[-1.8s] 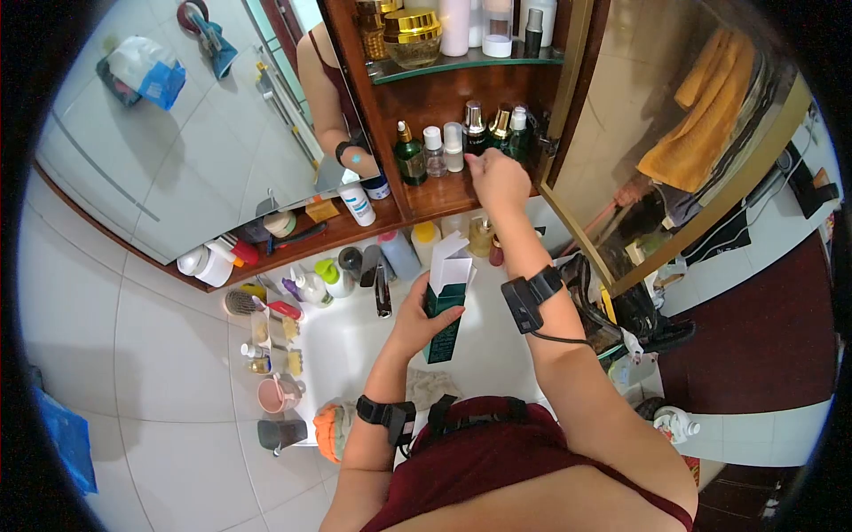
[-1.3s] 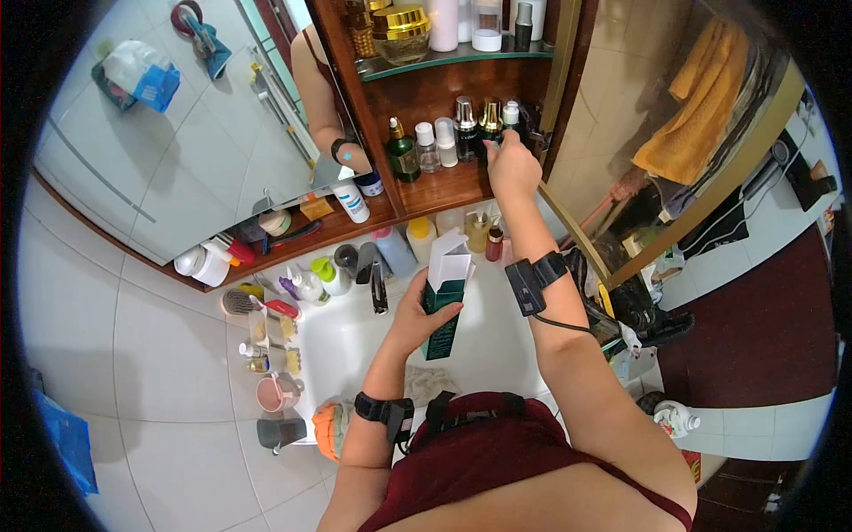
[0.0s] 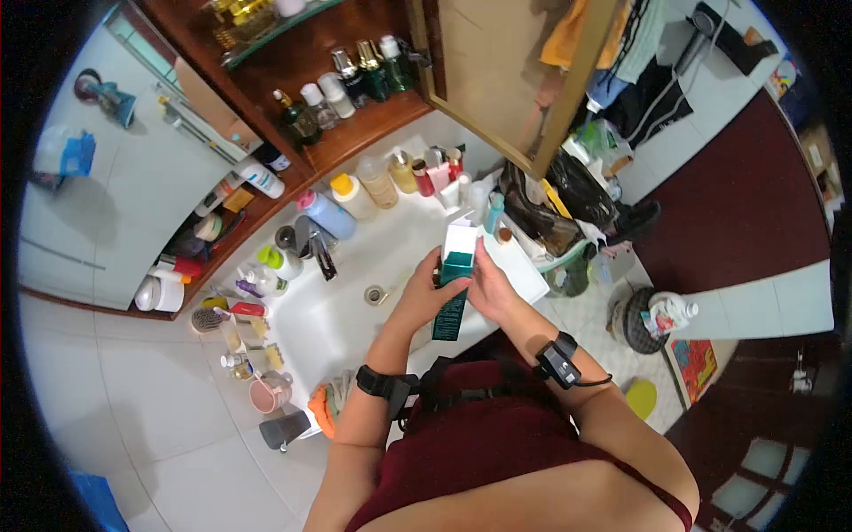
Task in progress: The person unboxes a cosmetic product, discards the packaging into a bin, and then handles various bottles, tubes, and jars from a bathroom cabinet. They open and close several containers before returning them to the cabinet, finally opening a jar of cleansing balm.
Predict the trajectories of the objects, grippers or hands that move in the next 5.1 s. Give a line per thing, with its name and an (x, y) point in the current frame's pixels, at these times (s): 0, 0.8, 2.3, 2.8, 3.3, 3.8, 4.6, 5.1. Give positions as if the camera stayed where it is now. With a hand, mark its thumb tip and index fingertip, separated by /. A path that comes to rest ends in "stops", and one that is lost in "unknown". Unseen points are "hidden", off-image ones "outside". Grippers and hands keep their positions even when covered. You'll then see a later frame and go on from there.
dark green cosmetic box: (454, 286) (602, 308) hidden hidden hidden hidden hidden hidden
white tube with silver cap: (449, 197) (449, 197) (449, 197) (449, 197) hidden hidden (325, 133) (302, 129)
left hand: (468, 282)/(449, 246) (601, 315)/(592, 301) (562, 307)/(559, 295) (477, 319)/(477, 303) (441, 269)/(439, 257) (425, 262)/(421, 250) (397, 237)/(392, 222) (386, 248)/(382, 233)
right hand: (483, 239)/(453, 240) (618, 298)/(616, 299) (591, 280)/(583, 290) (476, 269)/(477, 270) (446, 188)/(446, 184) (450, 176)/(451, 175) (327, 107)/(331, 102) (296, 105)/(296, 93)

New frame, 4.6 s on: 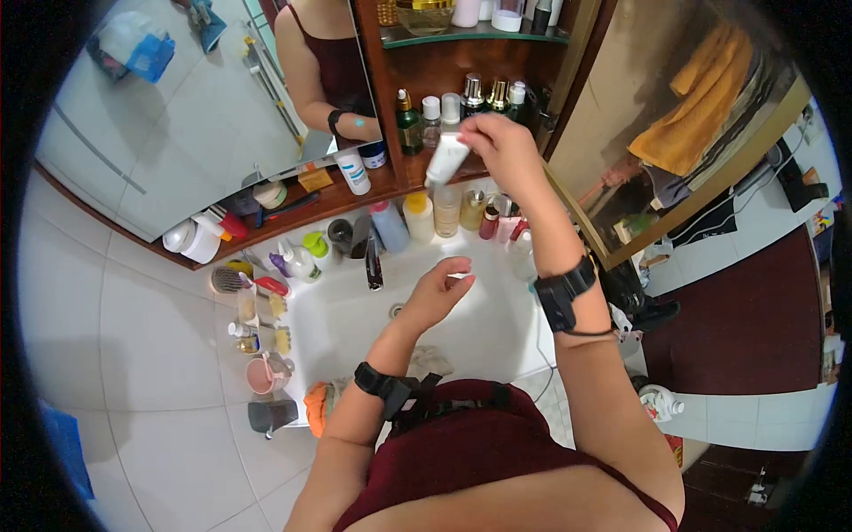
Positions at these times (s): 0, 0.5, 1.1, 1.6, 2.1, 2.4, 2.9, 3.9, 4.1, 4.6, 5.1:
white tube with silver cap: (447, 158) (415, 140) stops
small white bottle with clear cap: hidden hidden hidden hidden (533, 227) (531, 218) (462, 141) (449, 135) stops
left hand: (471, 280)/(467, 262) (456, 285)/(454, 269) (473, 285)/(473, 271) (473, 283)/(472, 272) (478, 283)/(477, 270) (484, 287)/(485, 274) stops
right hand: (463, 136)/(466, 132) (422, 115)/(426, 103) (522, 222)/(526, 218) (521, 238)/(535, 229) (531, 230)/(546, 228) (529, 219)/(547, 221) (457, 129)/(479, 126) (518, 211)/(517, 209) (527, 242)/(533, 237) (528, 239)/(530, 233) (525, 249)/(524, 246)

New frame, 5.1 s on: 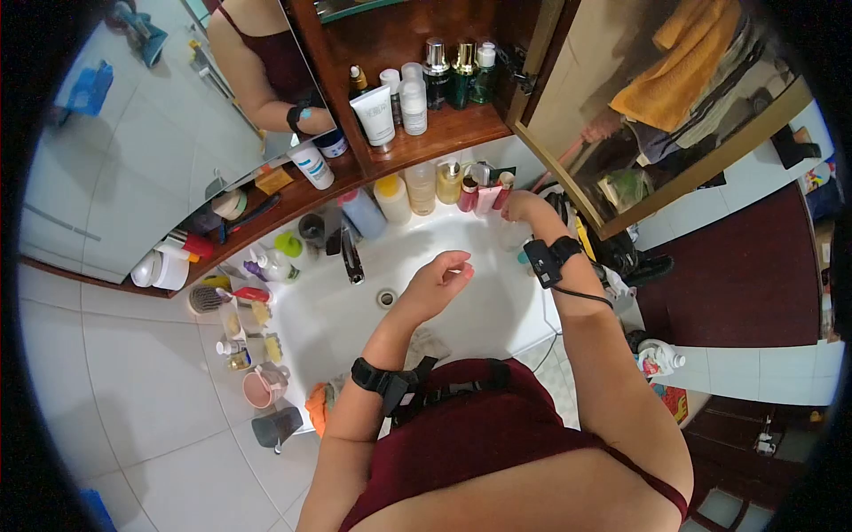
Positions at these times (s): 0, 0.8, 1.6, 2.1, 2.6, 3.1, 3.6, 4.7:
small clear bottle with white cap: hidden hidden hidden hidden (469, 218) (452, 215) (446, 214) (452, 148)
left hand: (470, 272)/(467, 259) (471, 275)/(468, 261) (474, 278)/(471, 264) (480, 259)/(478, 249) (441, 228)/(459, 230) (419, 226)/(459, 239) (411, 224)/(450, 234) (423, 221)/(433, 208)
right hand: (509, 218)/(508, 215) (506, 209)/(510, 203) (497, 216)/(496, 208) (490, 212)/(490, 211) (478, 214)/(472, 204) (459, 202)/(448, 171) (468, 181)/(448, 168) (454, 160)/(454, 146)

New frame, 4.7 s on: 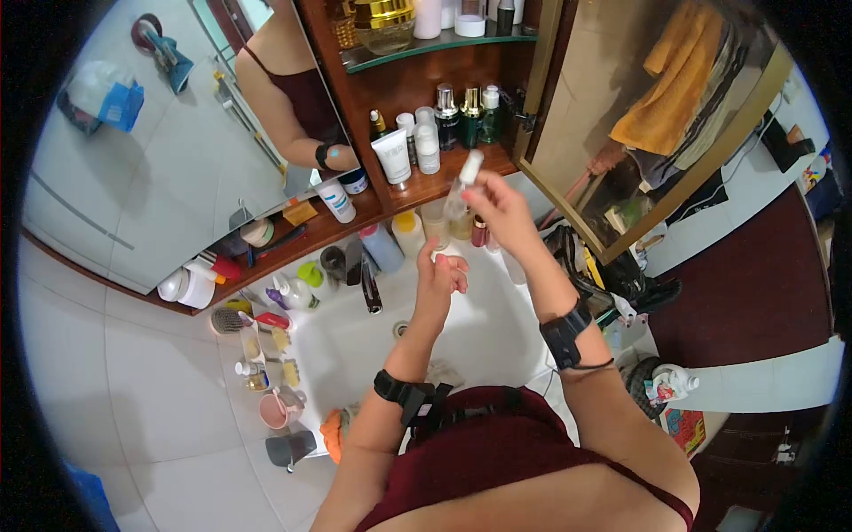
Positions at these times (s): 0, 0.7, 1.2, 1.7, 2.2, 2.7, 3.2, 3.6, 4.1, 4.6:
small clear bottle with white cap: (462, 185) (436, 146) stops
slim turquoise spray bottle: (541, 281) (541, 281) (541, 281) (541, 281) (543, 277) (551, 259) (490, 115) stops
left hand: (437, 252)/(446, 240) (449, 262)/(461, 256) (465, 272)/(475, 268) (500, 303)/(503, 296) (483, 311)/(487, 304) (481, 302)/(485, 295) (460, 296)/(465, 287) (462, 289)/(466, 282) (466, 284)/(470, 278) (467, 283)/(472, 277)
right hand: (464, 196)/(464, 183) (434, 156)/(447, 135) (481, 257)/(482, 248) (537, 317)/(547, 312) (538, 284)/(552, 267) (544, 272)/(560, 244) (488, 127)/(505, 108) (489, 154)/(504, 135) (495, 156)/(505, 136) (543, 233)/(546, 229)

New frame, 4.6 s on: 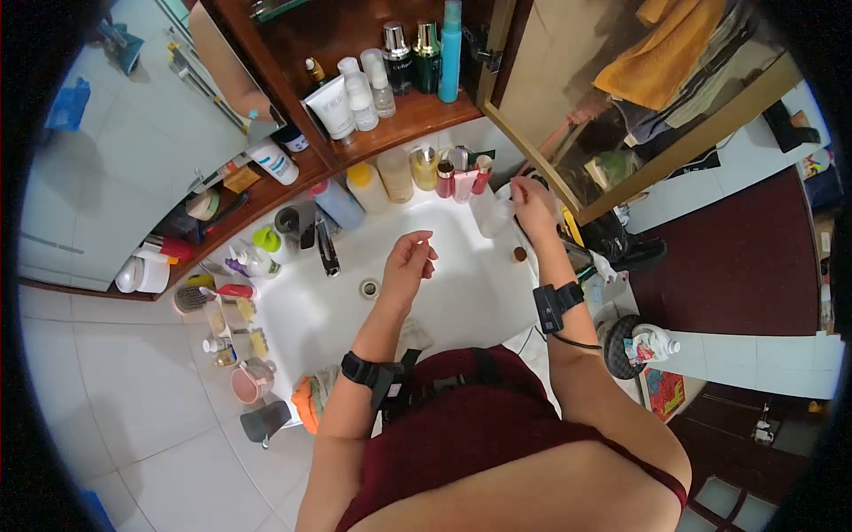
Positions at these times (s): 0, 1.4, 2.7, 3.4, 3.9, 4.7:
tall frosted bottle: (498, 213) (469, 210) (438, 188) (424, 65) (416, 59) (400, 43)
right hand: (513, 185)/(517, 180) (483, 184)/(487, 161) (417, 223)/(435, 176) (407, 97)/(447, 54) (408, 105)/(433, 92) outside

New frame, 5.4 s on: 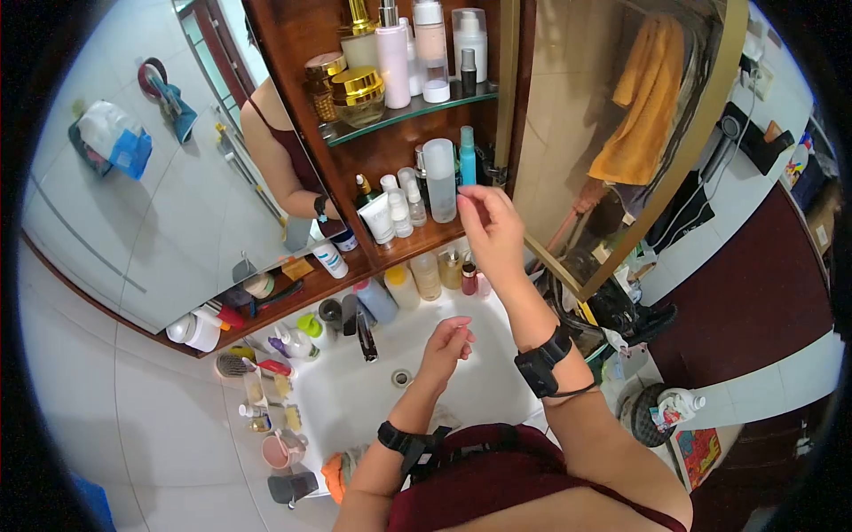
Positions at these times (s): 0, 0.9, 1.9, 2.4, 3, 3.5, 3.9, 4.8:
peach and white pump bottle: (431, 49) (431, 49) (435, 44) (439, 38) (435, 37) (445, 69) (436, 39) (435, 40)
left hand: (463, 329)/(469, 321) (462, 329)/(469, 322) (465, 319)/(471, 311) (450, 207)/(455, 195) (453, 110)/(433, 104) (455, 110)/(431, 99) (476, 104)/(449, 90) (475, 108)/(439, 89)
right hand: (464, 204)/(464, 193) (360, 157)/(360, 113) (427, 26)/outside (434, 16)/outside (430, 3)/outside (387, 6)/outside outside outside

